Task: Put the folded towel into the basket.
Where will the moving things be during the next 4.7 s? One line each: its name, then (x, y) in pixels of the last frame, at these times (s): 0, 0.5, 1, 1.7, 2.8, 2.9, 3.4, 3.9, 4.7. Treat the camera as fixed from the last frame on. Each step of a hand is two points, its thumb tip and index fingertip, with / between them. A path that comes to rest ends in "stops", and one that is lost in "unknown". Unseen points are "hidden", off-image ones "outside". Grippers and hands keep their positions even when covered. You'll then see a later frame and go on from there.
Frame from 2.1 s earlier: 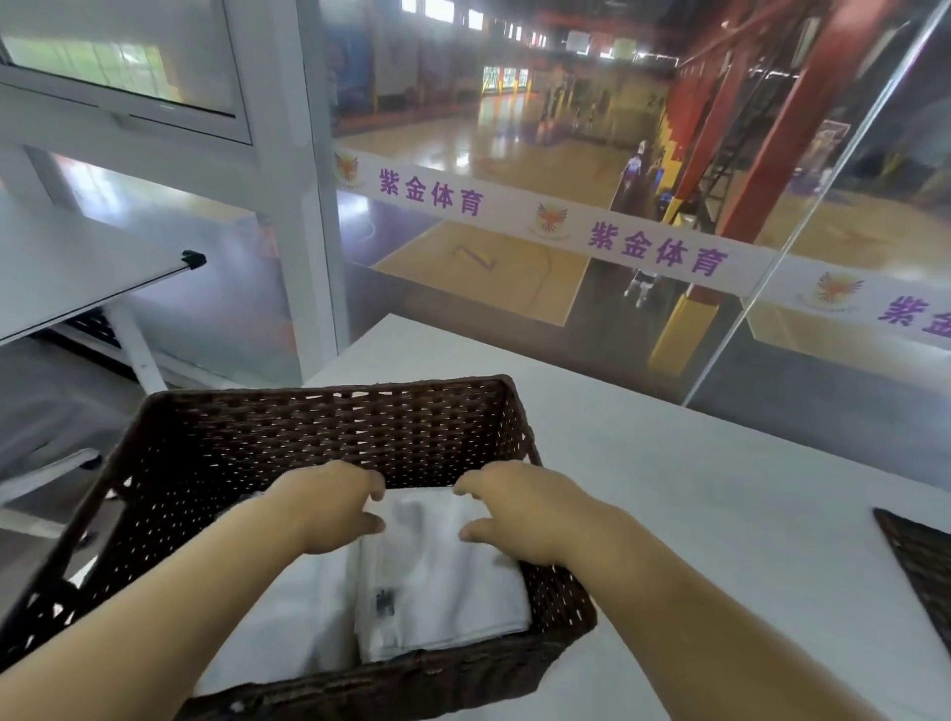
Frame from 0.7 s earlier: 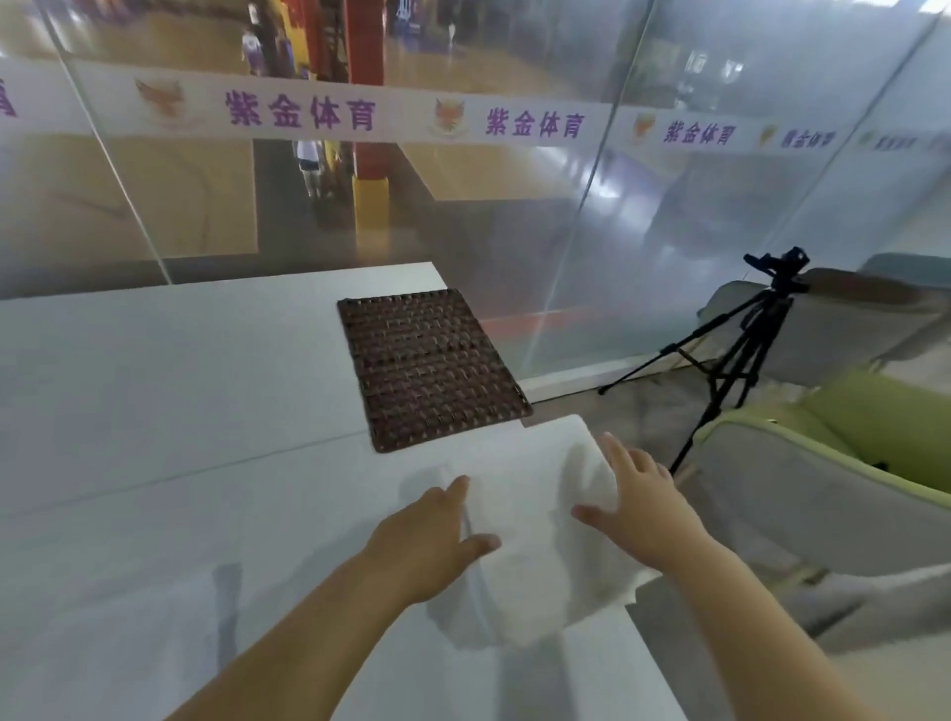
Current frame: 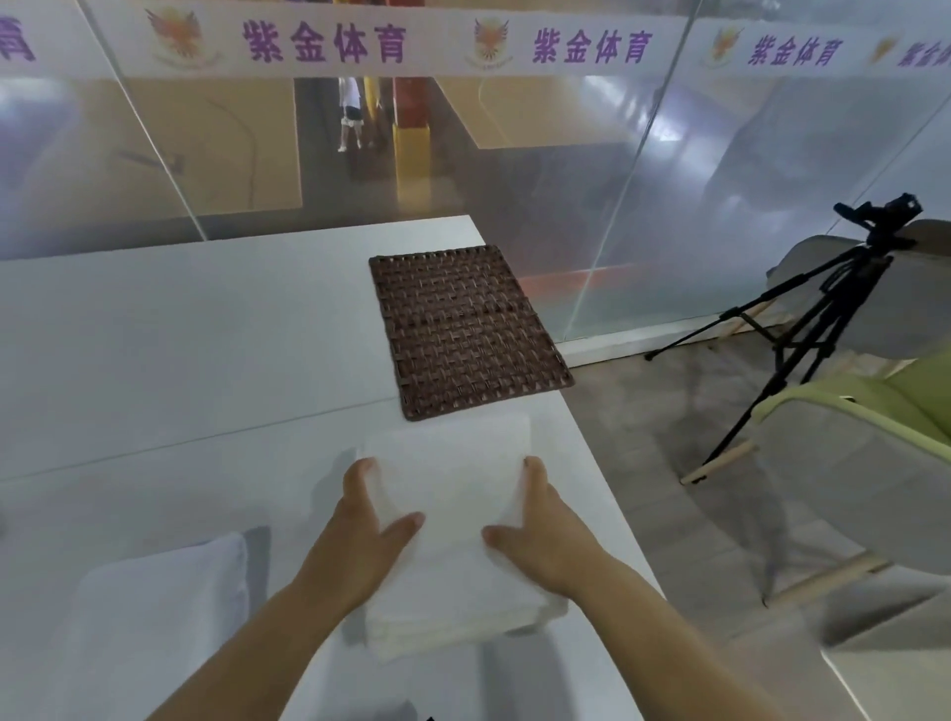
folded cream-white towel stack: (453, 532) (428, 548) (412, 530) (428, 560) (435, 565) (442, 562) (392, 521) outside outside
left hand: (419, 514)/(369, 459) (398, 567)/(373, 494) (365, 511)/(345, 461) (390, 582)/(362, 491) (394, 560)/(364, 479) (399, 570)/(368, 483) (314, 492)/(269, 483) outside outside
right hand: (482, 525)/(521, 454) (447, 549)/(497, 499) (444, 515)/(491, 453) (449, 532)/(496, 464) (462, 557)/(483, 484) (468, 535)/(492, 474) (459, 500)/(471, 487) outside outside

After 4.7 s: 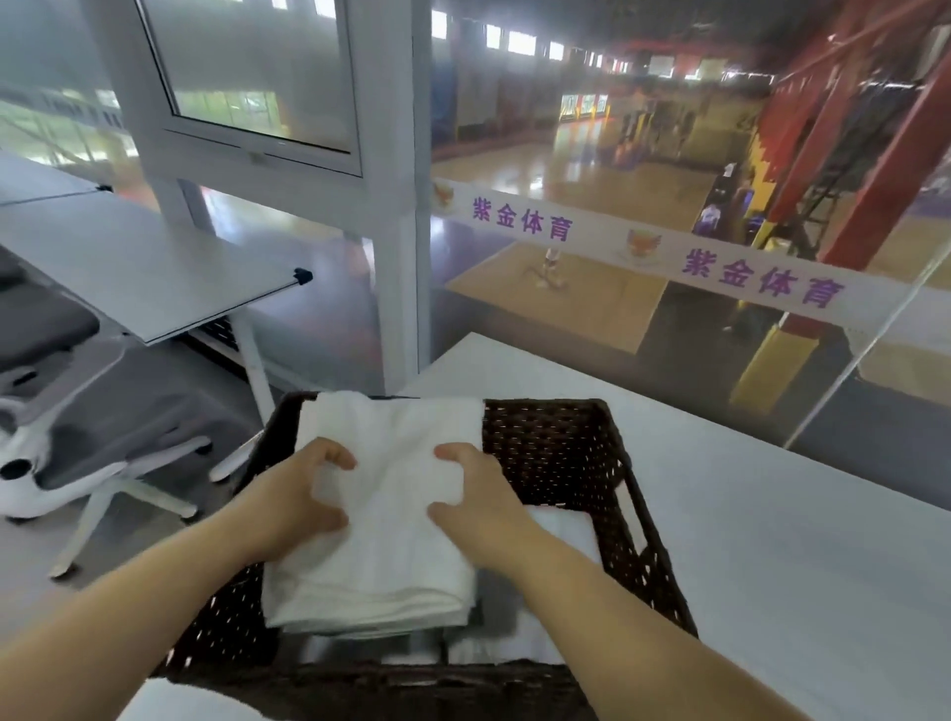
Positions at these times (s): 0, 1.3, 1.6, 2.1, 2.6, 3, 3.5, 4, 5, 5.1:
folded cream-white towel stack: (383, 513) (388, 585) stops
narrow folded white towel: outside outside outside outside outside outside outside outside (322, 458) (310, 471)
thick folded white towel: hidden hidden hidden outside outside outside outside outside (532, 456) (506, 478)
left hand: (347, 523)/(355, 469) (551, 537)/(524, 500) outside/(797, 719) outside outside outside outside outside (267, 463)/(251, 407) (259, 469)/(255, 423)
right hand: (431, 500)/(431, 442) (703, 570)/(686, 485) outside outside outside outside outside outside (570, 455)/(605, 423) (539, 463)/(568, 452)

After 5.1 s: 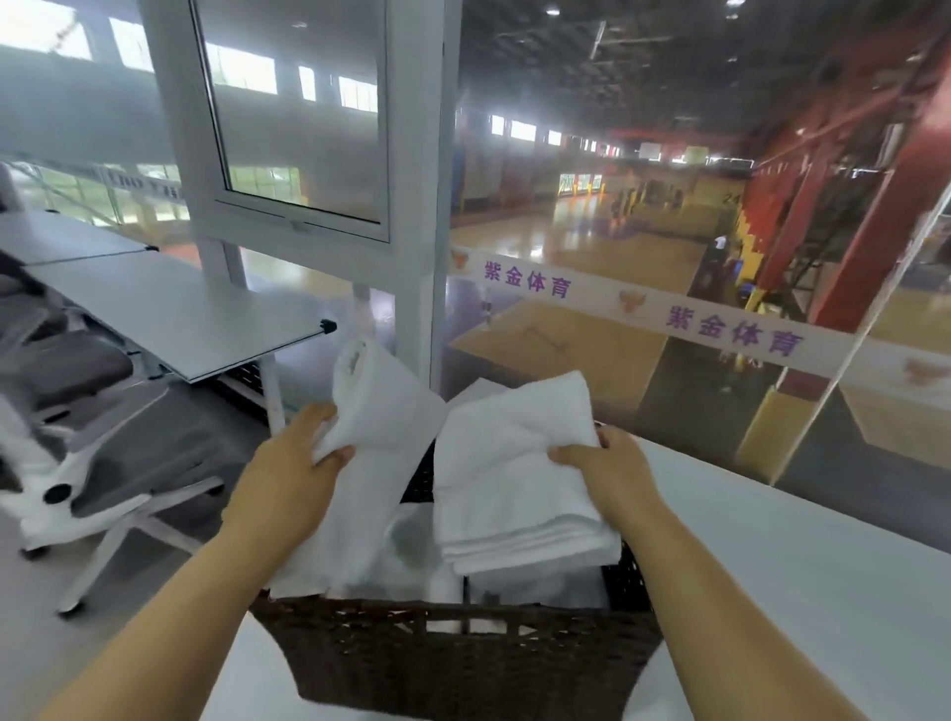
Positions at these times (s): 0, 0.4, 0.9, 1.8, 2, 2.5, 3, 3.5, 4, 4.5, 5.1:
narrow folded white towel: (361, 468) (377, 503) (400, 553) (608, 528) stops
thick folded white towel: (520, 476) (534, 556) (536, 562) (785, 610) stops
left hand: (348, 440)/(344, 410) (370, 464)/(359, 446) (391, 508)/(378, 483) (484, 562)/(439, 606) (555, 569)/(508, 606) (668, 569)/(625, 596) (888, 665)/(842, 657) outside outside outside outside
right hand: (548, 449)/(569, 444) (569, 531)/(568, 460) (525, 551)/(536, 522) (625, 606)/(695, 664) (705, 631)/(781, 706) (839, 665)/outside outside outside outside outside outside

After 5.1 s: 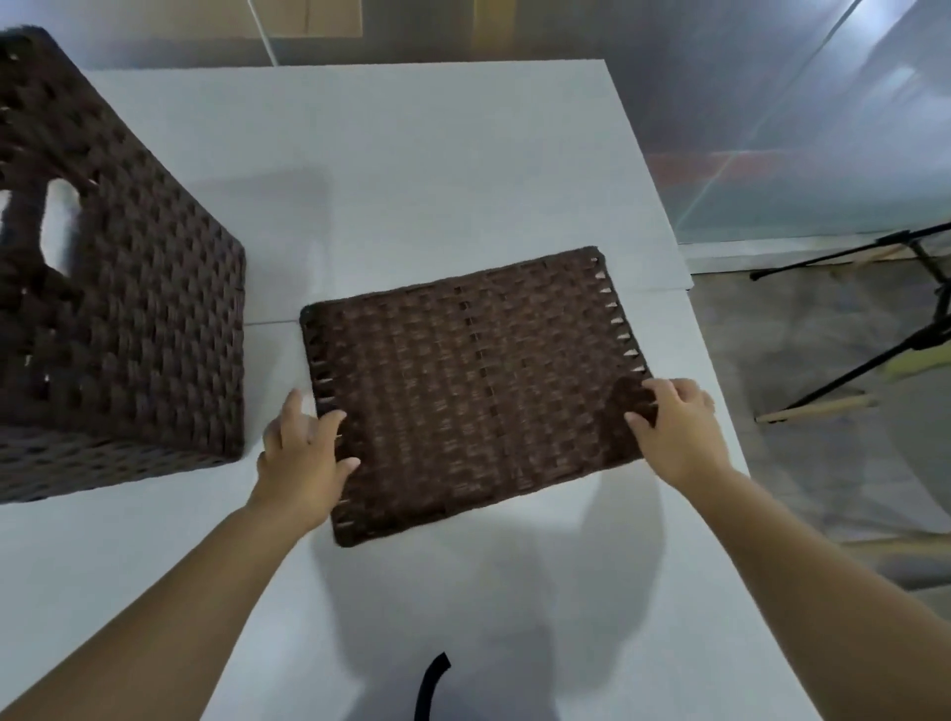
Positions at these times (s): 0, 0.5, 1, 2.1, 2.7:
flat brown woven lid: (478, 389) (493, 421) (501, 313) outside outside
left hand: (356, 452)/(337, 410) (351, 467)/(335, 458) (259, 317)/(231, 289) outside outside
right hand: (631, 413)/(648, 385) (647, 447)/(687, 452) (723, 409)/(730, 433) outside outside

